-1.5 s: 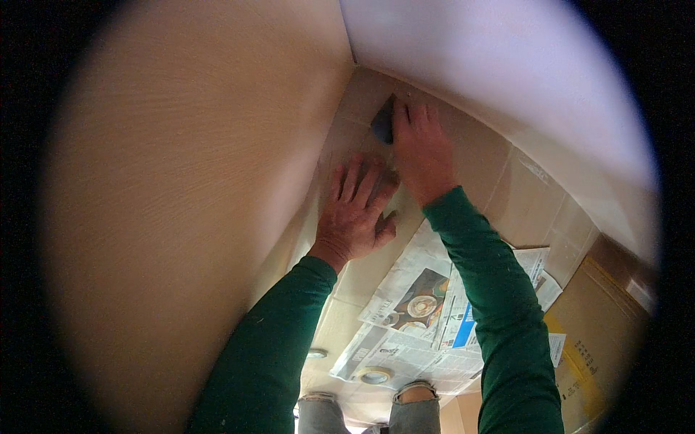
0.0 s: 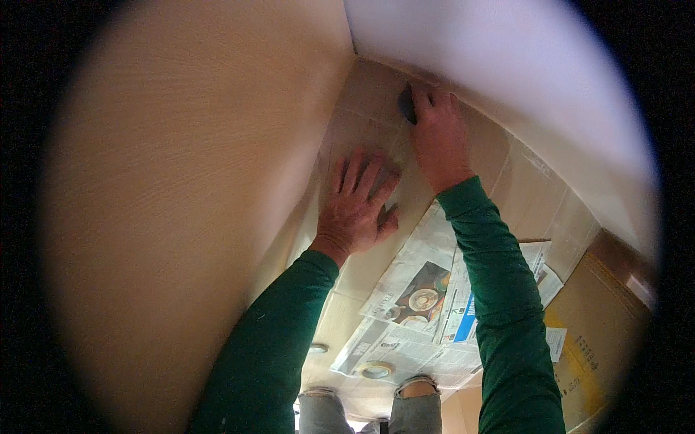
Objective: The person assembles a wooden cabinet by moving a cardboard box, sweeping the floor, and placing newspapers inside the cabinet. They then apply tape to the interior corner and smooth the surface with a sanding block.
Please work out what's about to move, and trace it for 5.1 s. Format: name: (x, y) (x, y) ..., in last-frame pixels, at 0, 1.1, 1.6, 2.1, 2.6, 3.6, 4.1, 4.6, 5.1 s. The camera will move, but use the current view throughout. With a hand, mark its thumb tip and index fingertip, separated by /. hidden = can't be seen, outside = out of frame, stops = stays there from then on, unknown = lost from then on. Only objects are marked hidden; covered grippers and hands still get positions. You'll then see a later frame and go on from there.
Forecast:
dark flat scraper blade: (407, 104) (424, 108) (422, 111) (376, 126) (366, 86) (447, 172) (479, 198) (379, 76) (377, 76)
right hand: (418, 121)/(417, 94) (437, 115)/(421, 86) (434, 115)/(421, 88) (395, 118)/(382, 93) (382, 93)/(378, 69) (439, 176)/(436, 156) (477, 195)/(477, 184) (364, 74)/(376, 87) (365, 78)/(372, 86)

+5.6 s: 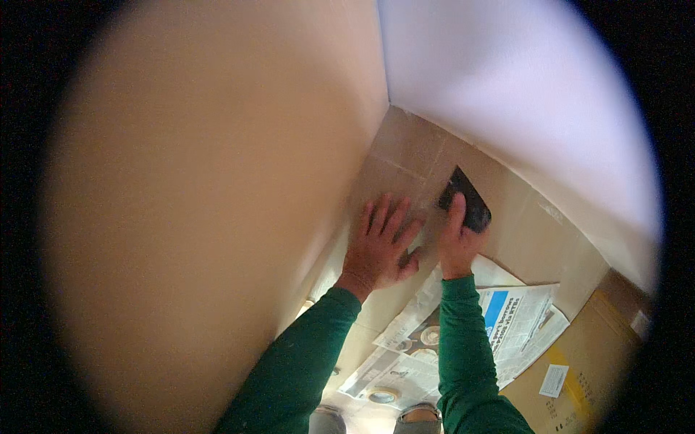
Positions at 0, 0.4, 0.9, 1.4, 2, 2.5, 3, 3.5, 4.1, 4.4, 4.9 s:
dark flat scraper blade: (466, 200) (465, 205) (458, 203) (454, 201) (445, 193) (535, 243) (540, 225) (544, 234) (551, 228) (547, 228) (538, 227)
right hand: (457, 196)/(453, 190) (464, 211)/(458, 202) (454, 203)/(450, 198) (447, 202)/(449, 197) (439, 196)/(445, 193) (533, 244)/(540, 227) (539, 229)/(544, 215) (545, 233)/(548, 222) (548, 232)/(550, 221) (547, 232)/(549, 221) (540, 231)/(543, 216)

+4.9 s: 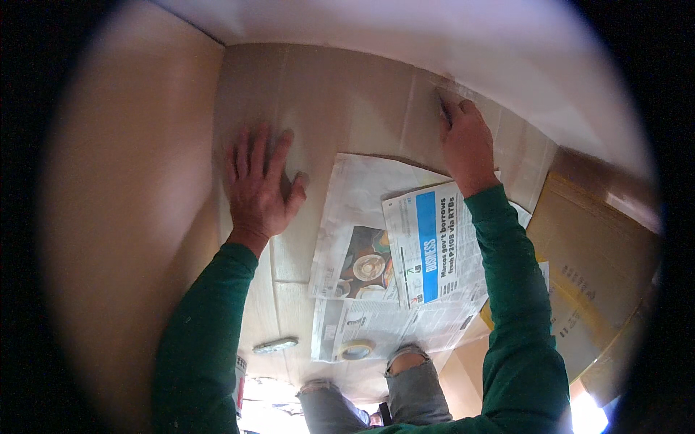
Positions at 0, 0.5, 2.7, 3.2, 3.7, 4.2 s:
dark flat scraper blade: (445, 110) (447, 106) (282, 372) stops
roll of masking tape: (355, 349) (355, 349) (355, 349) (355, 349) (327, 351) (317, 334)
left hand: (300, 176)/(289, 133) (300, 176)/(290, 132) (293, 163)/(279, 126) (348, 280)/(337, 255) (312, 346)/(307, 342) (306, 328)/(296, 326)
right hand: (449, 113)/(448, 98) (448, 112)/(446, 97) (365, 297)/(369, 279) (405, 192)/(415, 160) (396, 196)/(403, 164) (401, 174)/(408, 142)

